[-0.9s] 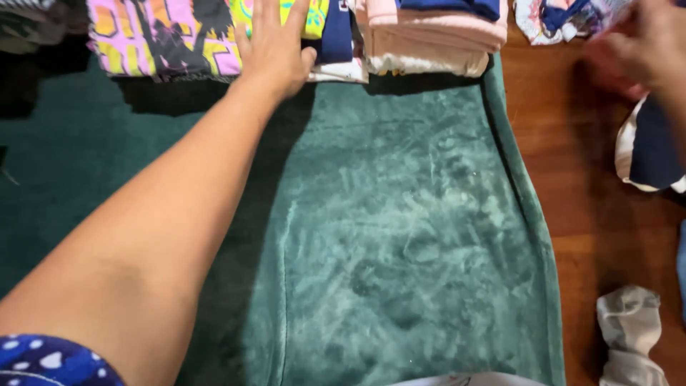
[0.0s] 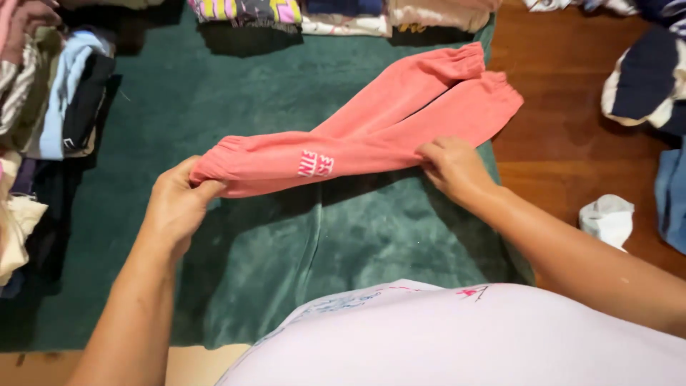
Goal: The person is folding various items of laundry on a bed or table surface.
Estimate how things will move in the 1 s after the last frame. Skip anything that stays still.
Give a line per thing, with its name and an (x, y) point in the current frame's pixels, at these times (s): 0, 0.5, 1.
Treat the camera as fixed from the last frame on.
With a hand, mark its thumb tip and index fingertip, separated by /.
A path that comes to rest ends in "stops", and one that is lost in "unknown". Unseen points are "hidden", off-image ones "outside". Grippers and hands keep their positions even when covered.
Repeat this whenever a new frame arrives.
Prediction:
coral pink sweatpants: (364, 139) (323, 216) (321, 203)
left hand: (227, 183)/(231, 167) (173, 234)/(195, 226) (211, 198)/(204, 195)
right hand: (422, 172)/(417, 152) (399, 251)/(401, 245) (347, 178)/(352, 183)

